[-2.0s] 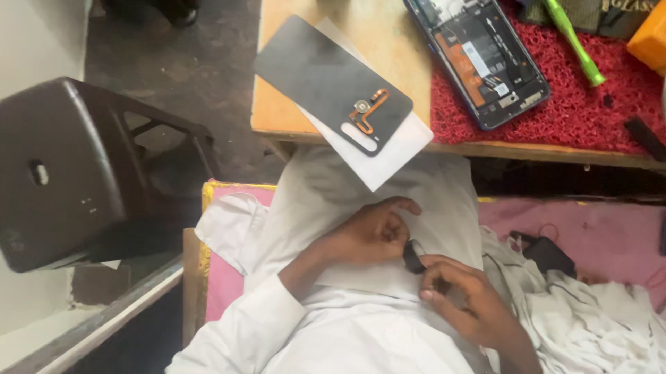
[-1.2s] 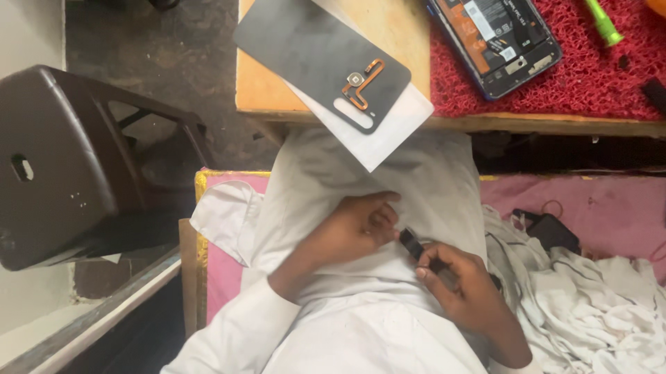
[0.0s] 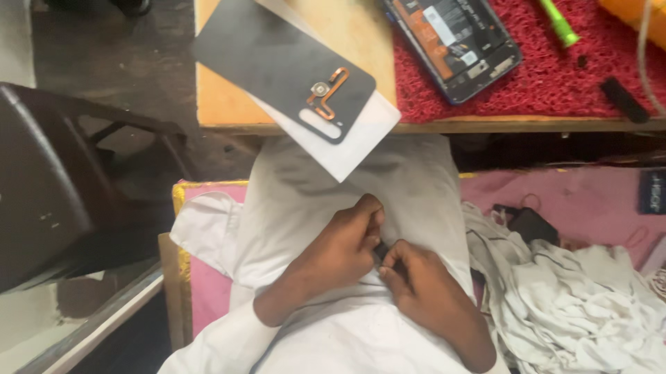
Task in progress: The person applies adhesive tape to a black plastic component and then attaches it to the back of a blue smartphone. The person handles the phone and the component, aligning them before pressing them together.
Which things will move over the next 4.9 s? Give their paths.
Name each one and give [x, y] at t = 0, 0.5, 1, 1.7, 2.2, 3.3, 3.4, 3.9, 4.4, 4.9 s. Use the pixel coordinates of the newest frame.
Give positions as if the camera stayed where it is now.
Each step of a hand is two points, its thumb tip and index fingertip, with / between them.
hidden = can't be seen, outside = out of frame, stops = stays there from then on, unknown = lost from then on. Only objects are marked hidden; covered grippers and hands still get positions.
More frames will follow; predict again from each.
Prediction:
black tape roll: [381, 252] [383, 255] [369, 268] [230, 192] [223, 203] [203, 168] [205, 167] [198, 178] [203, 173] [198, 168]
small thin metal blade: hidden hidden [427, 252] [277, 250] [255, 236] [272, 237] [273, 237] [272, 153] hidden hidden
left hand: [366, 239]/[375, 222] [373, 247]/[387, 214] [353, 257]/[367, 219] [234, 139]/[243, 102] [200, 112]/[184, 101] [221, 163]/[230, 132] [222, 161]/[232, 131] [211, 163]/[210, 128] [229, 171]/[225, 128] [223, 169]/[223, 126]
right hand: [383, 273]/[390, 270] [404, 290]/[403, 285] [423, 258]/[422, 245] [278, 259]/[271, 249] [256, 246]/[252, 237] [275, 244]/[271, 232] [277, 243]/[273, 232] [282, 169]/[271, 127] [241, 134]/[228, 116] [245, 132]/[231, 121]

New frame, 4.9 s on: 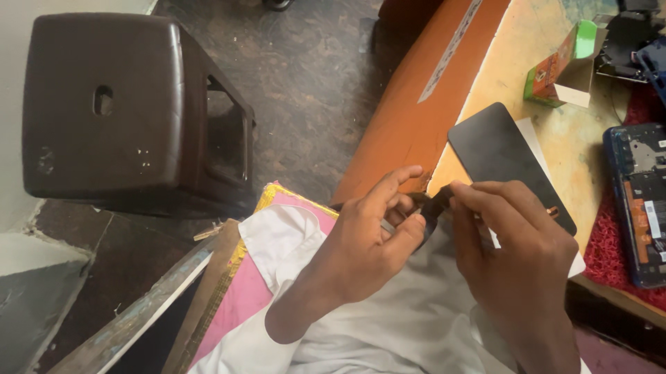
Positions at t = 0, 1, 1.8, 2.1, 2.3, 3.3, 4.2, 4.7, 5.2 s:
black tape roll: [418, 216] hidden hidden [286, 263] stops
small strip of black tape: hidden [448, 188] [448, 188] [448, 188] hidden hidden [526, 282] [618, 256] hidden
left hand: [420, 221]/[420, 174] [397, 223]/[397, 162] [288, 254]/[280, 210] [423, 210]/[430, 178] [457, 194]/[461, 184] [467, 190]/[466, 174] [544, 301]/[534, 288] [538, 222]/[568, 188] [519, 221]/[540, 194]
right hand: [458, 201]/[459, 188] [497, 307]/[502, 297] [526, 370]/[532, 358] [540, 348]/[546, 330] [523, 346]/[529, 328] [523, 344]/[525, 323] [557, 303]/[565, 290] [599, 297]/[634, 269] [557, 279]/[656, 264]

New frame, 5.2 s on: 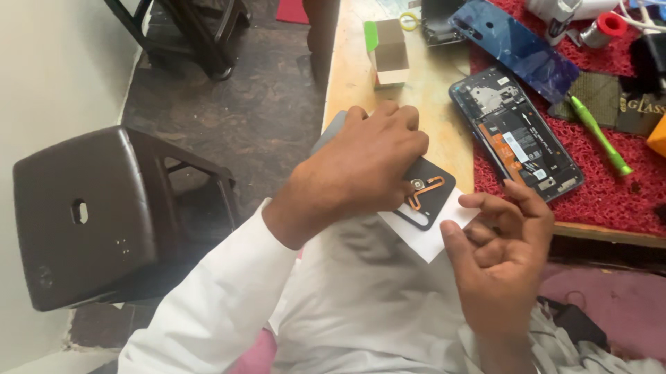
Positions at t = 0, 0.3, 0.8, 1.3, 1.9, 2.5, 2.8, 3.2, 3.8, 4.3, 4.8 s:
phone back cover, blue outside and black inside: [416, 182] [397, 170] [378, 167] [376, 166] [402, 142] [404, 158] [420, 238] [410, 295] [428, 296] [445, 280] [439, 274]
fingerprint sensor with orange flex cable: [421, 189] [421, 185] [415, 192] [416, 195] [442, 202] [475, 210] [494, 215] [463, 259] [467, 262] [470, 247] hidden
small strip of black tape: hidden hidden hidden hidden hidden [606, 169] hidden hidden hidden [584, 189] [555, 187]
left hand: [403, 191]/[407, 163] [398, 191]/[411, 127] [337, 197]/[337, 128] [325, 167]/[330, 135] [379, 126]/[375, 92] [345, 141]/[409, 140] [335, 152]/[444, 189] [426, 289]/[467, 230] [458, 287]/[466, 242] [463, 270]/[462, 220] [442, 263]/[448, 222]
right hand: [447, 227]/[510, 185] [414, 222]/[473, 174] [404, 221]/[440, 163] [413, 230]/[429, 176] [459, 182]/[506, 139] [483, 187]/[554, 166] [515, 232]/[511, 230] [478, 302]/[518, 302] [508, 273]/[537, 260] [489, 273]/[584, 202] [494, 269]/[549, 211]

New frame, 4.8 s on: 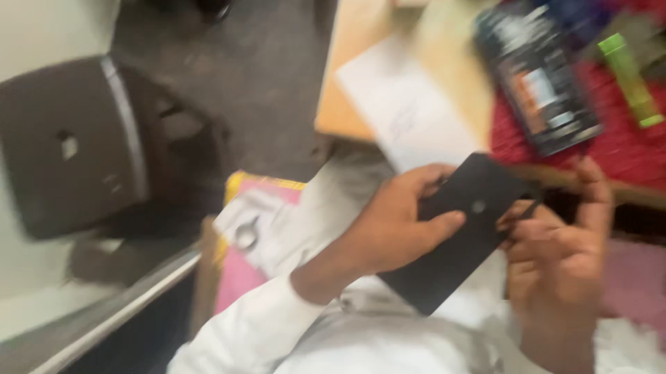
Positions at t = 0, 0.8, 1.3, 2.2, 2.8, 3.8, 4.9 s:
phone back cover, blue outside and black inside: [453, 235] [316, 219] [420, 250] [427, 252] [438, 257] outside outside
fingerprint sensor with orange flex cable: hidden hidden [438, 225] [432, 215] [442, 219] outside outside
small strip of black tape: [583, 152] [553, 141] [530, 132] [533, 141] [534, 145] hidden outside
left hand: [459, 222]/[466, 183] [307, 213]/[290, 158] [417, 237]/[416, 175] [436, 228]/[437, 189] [447, 228]/[450, 200] outside outside
right hand: [513, 231]/[572, 176] [367, 302]/[352, 268] [457, 225]/[531, 141] [472, 220]/[583, 146] [462, 231]/[540, 154] outside outside

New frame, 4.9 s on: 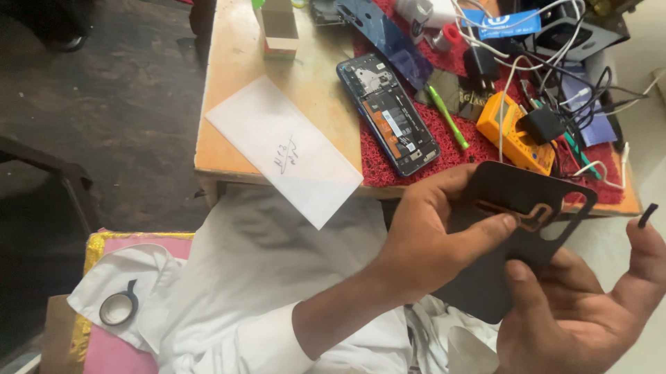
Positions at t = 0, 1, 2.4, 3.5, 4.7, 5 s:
phone back cover, blue outside and black inside: [510, 244] [367, 331] [355, 337] [358, 344] [358, 342] [362, 340]
fingerprint sensor with orange flex cable: [514, 216] [372, 300] [359, 307] [361, 315] stops
small strip of black tape: [647, 215] [418, 257] hidden hidden hidden hidden
left hand: [509, 226]/[514, 196] [371, 305]/[373, 286] [358, 309]/[365, 275] [358, 316]/[370, 281] [358, 321]/[363, 272] [358, 327]/[360, 278]
right hand: [515, 268]/[634, 232] [387, 312]/[425, 262] [374, 330]/[379, 318] [369, 330]/[384, 267] [376, 315]/[372, 290] [386, 325]/[378, 287]

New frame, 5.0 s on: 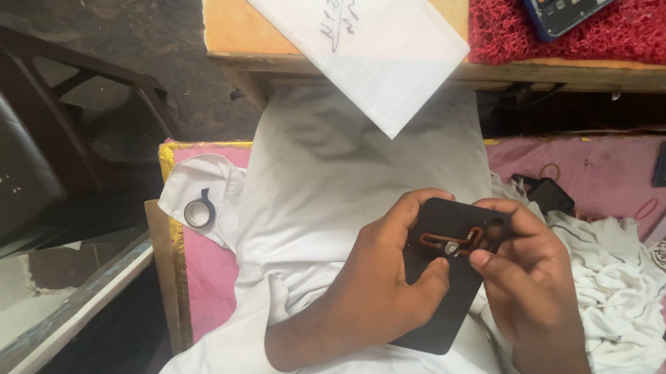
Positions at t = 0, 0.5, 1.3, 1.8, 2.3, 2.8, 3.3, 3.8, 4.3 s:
phone back cover, blue outside and black inside: [448, 275] [438, 278] [439, 277] [457, 265] [463, 250] [562, 221] [532, 219] stops
fingerprint sensor with orange flex cable: [452, 244] [447, 246] [446, 244] [457, 234] [465, 217] [480, 208] [498, 198] stops
left hand: [445, 263]/[450, 201] [434, 260]/[448, 211] [442, 255]/[448, 208] [456, 249]/[462, 198] [470, 234]/[464, 180] [483, 241]/[469, 165] [412, 205]/[471, 192] [488, 241]/[463, 168] [488, 230]/[475, 162]
right hand: [481, 259]/[472, 210] [445, 254]/[456, 207] [460, 244]/[462, 216] [510, 247]/[479, 215] [523, 259]/[444, 231] [582, 314]/[542, 212] [483, 273]/[547, 209] [487, 265]/[562, 218] [489, 262]/[562, 222]

